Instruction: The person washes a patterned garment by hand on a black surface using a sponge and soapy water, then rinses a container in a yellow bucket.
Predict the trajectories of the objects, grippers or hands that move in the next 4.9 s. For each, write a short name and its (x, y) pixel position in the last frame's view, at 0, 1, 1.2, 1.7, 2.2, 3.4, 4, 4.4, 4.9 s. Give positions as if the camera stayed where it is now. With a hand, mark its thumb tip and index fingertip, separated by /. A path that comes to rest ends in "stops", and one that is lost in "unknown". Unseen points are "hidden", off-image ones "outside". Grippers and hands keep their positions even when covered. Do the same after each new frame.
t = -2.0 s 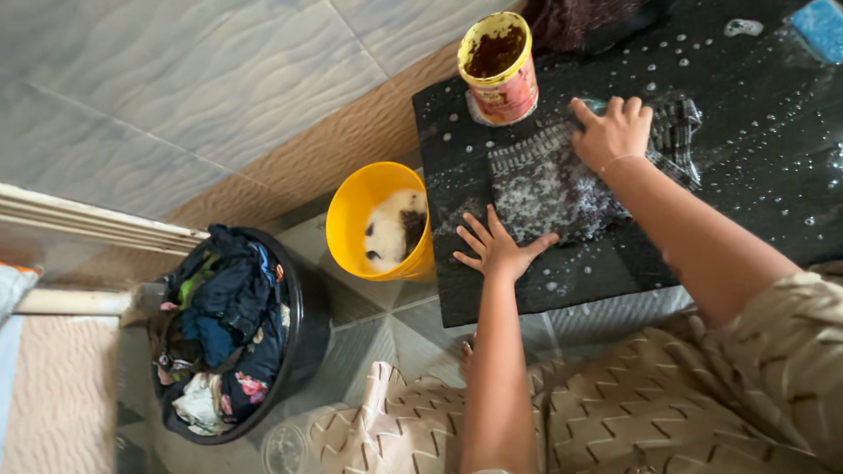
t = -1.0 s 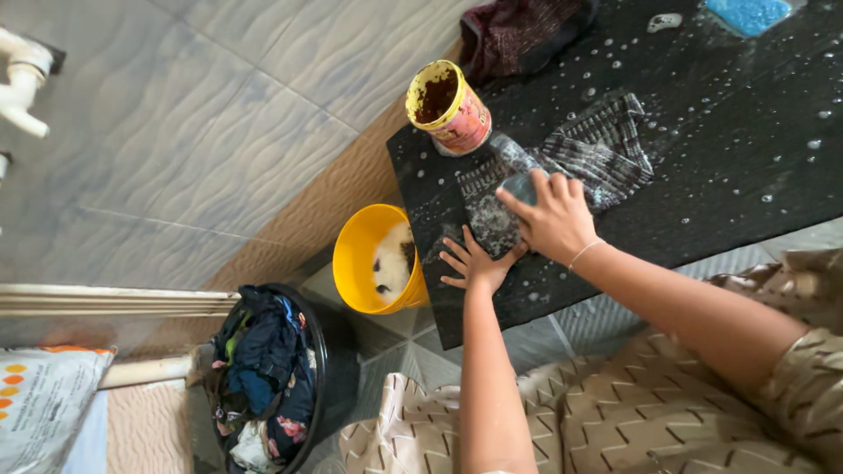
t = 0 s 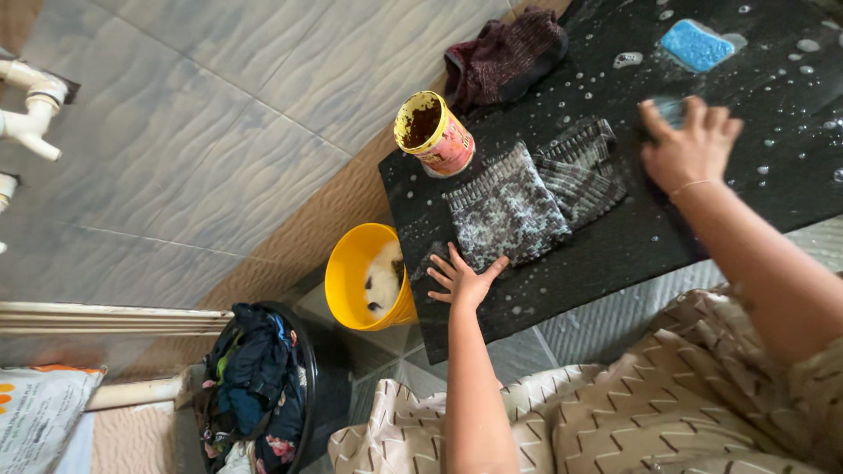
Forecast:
black and grey patterned knit garment: (533, 198) (497, 138) (502, 140) (539, 197) (554, 208) (502, 246) (497, 223) (497, 195) (480, 197)
oval blue scrub brush: (669, 121) (703, 135) stops
left hand: (506, 260)/(445, 244) (480, 242)/(461, 238) (481, 242)/(461, 238) (475, 245)/(453, 240) (541, 193)/(511, 193) (516, 253)/(485, 229) (490, 217)/(481, 212) (474, 175)/(472, 180) (469, 187)/(459, 184)
right hand: (649, 152)/(644, 109) (521, 139)/(488, 107) (543, 157)/(519, 126) (565, 187)/(565, 154) (538, 176)/(567, 134) (513, 252)/(503, 222) (511, 217)/(516, 213) (508, 180)/(505, 175) (482, 193)/(486, 165)

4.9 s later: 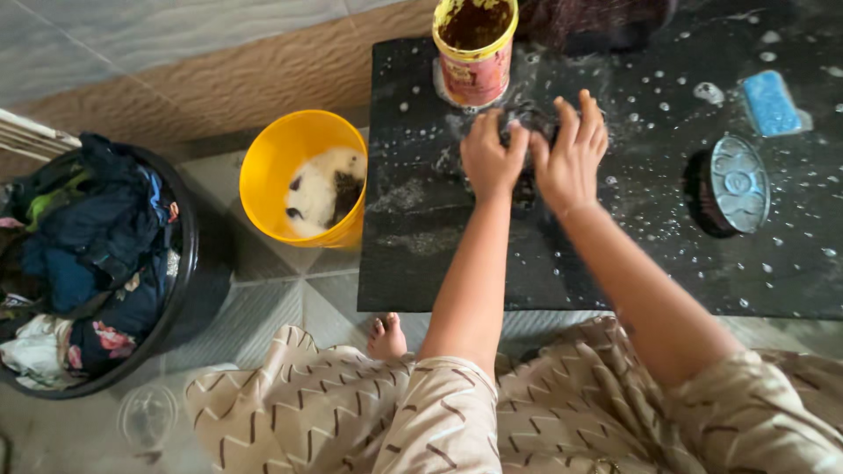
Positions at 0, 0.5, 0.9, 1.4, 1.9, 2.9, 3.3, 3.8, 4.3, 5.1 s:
black and grey patterned knit garment: (524, 138) (544, 148) (555, 152) (547, 184) (621, 130) (595, 166) (547, 196) (453, 183) (424, 161) (456, 161)
oval blue scrub brush: (738, 184) (738, 184) (738, 184) (738, 184) (738, 184) (738, 184) (738, 184) (738, 184) (738, 184) (614, 136)
left hand: (517, 121)/(504, 112) (513, 130)/(495, 119) (518, 148)/(502, 133) (533, 186)/(524, 177) (588, 106)/(591, 70) (568, 165)/(566, 142) (524, 179)/(496, 155) (500, 232)/(478, 190) (467, 197)/(440, 166) (501, 195)/(479, 164)
right hand: (531, 136)/(555, 105) (554, 283)/(531, 245) (633, 138)/(648, 99) (579, 165)/(592, 144) (716, 112)/(741, 65) (629, 149)/(628, 129) (557, 171)/(583, 158) (513, 185)/(521, 147) (506, 266)/(519, 219) (589, 174)/(603, 129)

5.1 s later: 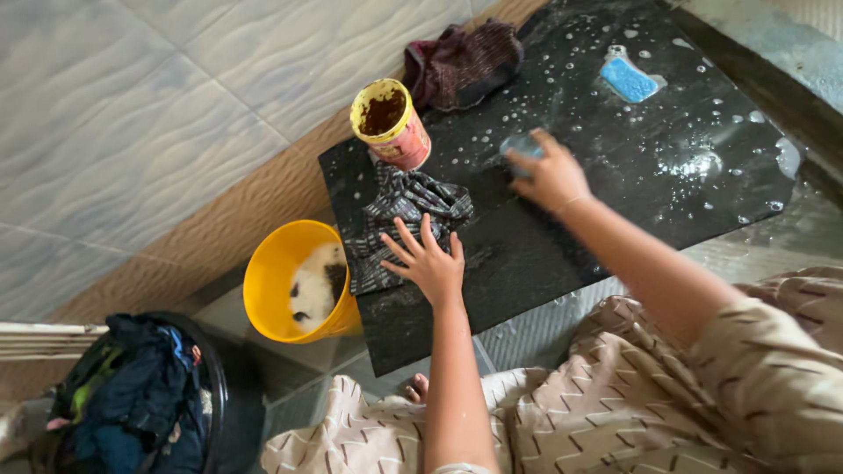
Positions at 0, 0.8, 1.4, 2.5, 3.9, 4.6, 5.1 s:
black and grey patterned knit garment: (406, 221) (401, 214) (411, 207) (416, 204) (413, 207) (415, 205) (421, 207)
oval blue scrub brush: (524, 154) (495, 184) stops
right hand: (516, 189)/(508, 153) (643, 136)/(664, 95) (536, 193)/(547, 153) (596, 157)/(616, 121) (702, 142)/(759, 124) (524, 182)/(506, 149) (498, 131)/(496, 114)

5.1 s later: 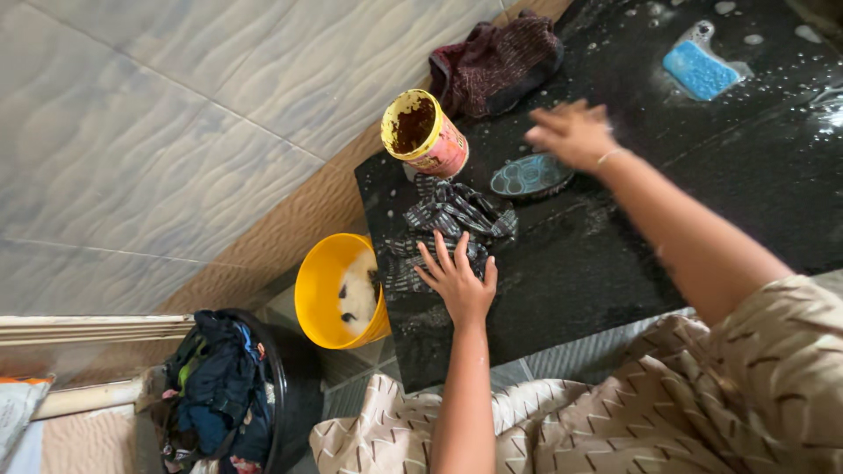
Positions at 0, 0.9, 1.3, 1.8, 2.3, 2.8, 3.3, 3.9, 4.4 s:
black and grey patterned knit garment: (445, 230) (476, 228) (551, 124) (543, 189) (544, 168) (554, 162) (559, 168) (557, 167) (552, 166)
oval blue scrub brush: (532, 176) (672, 138) (676, 142) (664, 127) (522, 172) (508, 216) (522, 215) (546, 173) (554, 174)
left hand: (491, 257)/(464, 235) (512, 208)/(498, 216) (434, 62)/(422, 64) (412, 278)/(387, 277) (498, 260)/(454, 234) (500, 261)/(469, 237) stops
right hand: (532, 140)/(534, 118) (661, 169)/(664, 127) (664, 176)/(664, 130) (632, 156)/(646, 112) (518, 203)/(501, 183) (506, 248)/(486, 225) (525, 245)/(501, 221) (544, 197)/(521, 171) (538, 201)/(520, 176)

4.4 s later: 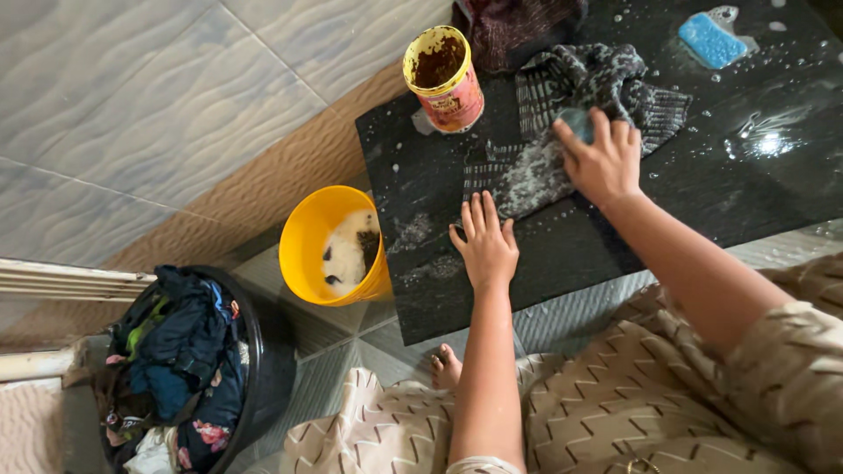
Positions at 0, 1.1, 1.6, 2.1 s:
oval blue scrub brush: (577, 129) (546, 142) (530, 155) (521, 179)
right hand: (560, 154)/(548, 126) (535, 161)/(523, 133) (526, 183)/(511, 153) (523, 206)/(507, 176)

